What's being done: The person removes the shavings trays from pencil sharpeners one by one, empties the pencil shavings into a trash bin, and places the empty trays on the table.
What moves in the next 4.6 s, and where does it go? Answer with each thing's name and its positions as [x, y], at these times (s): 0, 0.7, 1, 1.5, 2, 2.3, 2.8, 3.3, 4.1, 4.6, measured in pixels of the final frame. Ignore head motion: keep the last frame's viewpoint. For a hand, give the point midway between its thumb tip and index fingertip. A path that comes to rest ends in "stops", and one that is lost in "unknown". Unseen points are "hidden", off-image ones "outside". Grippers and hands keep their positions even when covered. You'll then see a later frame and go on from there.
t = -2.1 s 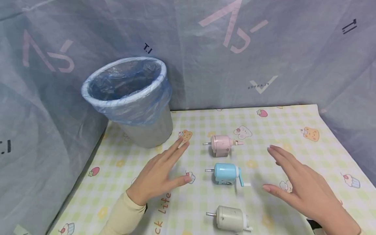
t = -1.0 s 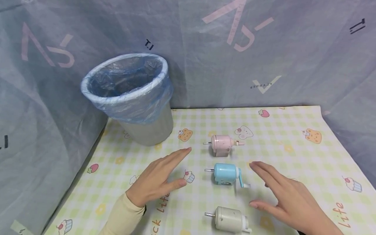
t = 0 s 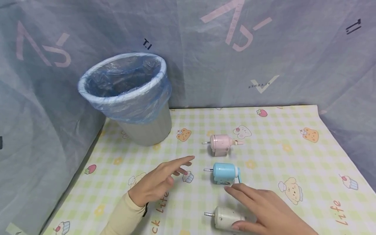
cream pencil sharpener: [229, 219] [229, 219] [229, 219] [229, 219] [229, 219] [228, 218] [228, 218] [232, 208] [234, 191] [232, 188]
clear plastic shavings tray: hidden hidden hidden hidden hidden hidden hidden [220, 215] [222, 196] [219, 193]
left hand: [185, 165] [186, 165] [192, 176] [201, 194] [203, 193] [204, 194] [205, 196] [204, 205] [211, 197] [221, 189]
right hand: [228, 206] [223, 212] [224, 213] [222, 215] [219, 217] [219, 218] [220, 217] [224, 208] [226, 189] [224, 185]

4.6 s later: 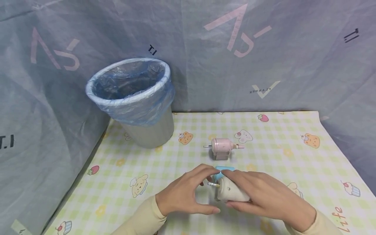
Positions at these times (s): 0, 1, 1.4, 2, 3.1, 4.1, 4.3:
left hand: [221, 192] [224, 195] [224, 197] [226, 197] [223, 199] stops

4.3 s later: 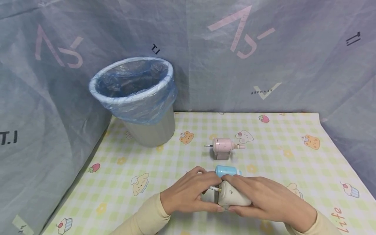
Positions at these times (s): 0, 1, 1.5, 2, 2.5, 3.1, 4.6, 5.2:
cream pencil sharpener: [233, 195] [233, 196] [234, 195] [234, 195] [234, 195] [237, 193] [242, 193] [243, 194]
clear plastic shavings tray: [219, 198] [217, 199] [217, 199] [218, 197] [218, 197] [219, 195] [210, 187] [208, 183]
left hand: [224, 200] [222, 201] [222, 200] [223, 197] [223, 198] [223, 196] [208, 187] [205, 183]
right hand: [226, 192] [225, 194] [225, 195] [226, 193] [226, 193] [229, 192] [235, 193] [235, 193]

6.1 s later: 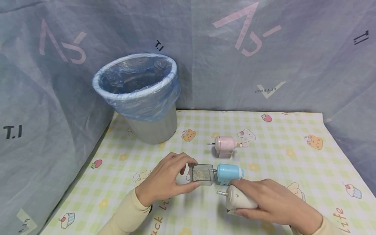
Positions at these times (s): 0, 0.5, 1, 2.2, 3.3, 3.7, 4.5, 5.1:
cream pencil sharpener: [241, 198] [238, 202] [236, 205] [234, 207] stops
clear plastic shavings tray: [203, 174] [198, 170] [196, 168] [194, 166] [182, 152] [154, 124] [128, 69] [119, 45]
left hand: [200, 174] [195, 171] [193, 170] [192, 168] [177, 153] [149, 126] [118, 66] [110, 43]
right hand: [232, 200] [228, 200] [226, 206] [224, 208] [222, 209] stops

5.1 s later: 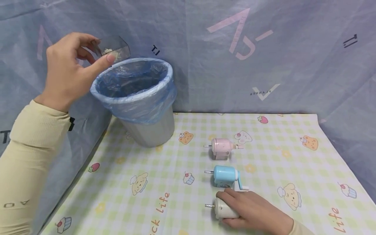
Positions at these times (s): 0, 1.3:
clear plastic shavings tray: [115, 50] [112, 25]
left hand: [106, 49] [105, 25]

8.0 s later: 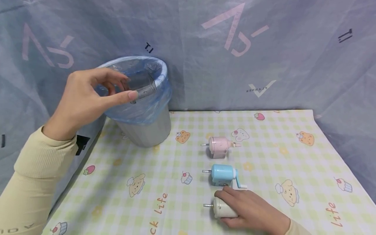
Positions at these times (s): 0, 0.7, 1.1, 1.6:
clear plastic shavings tray: [142, 87] [168, 125] [177, 146] [182, 167]
left hand: [132, 90] [161, 128] [171, 149] [176, 171]

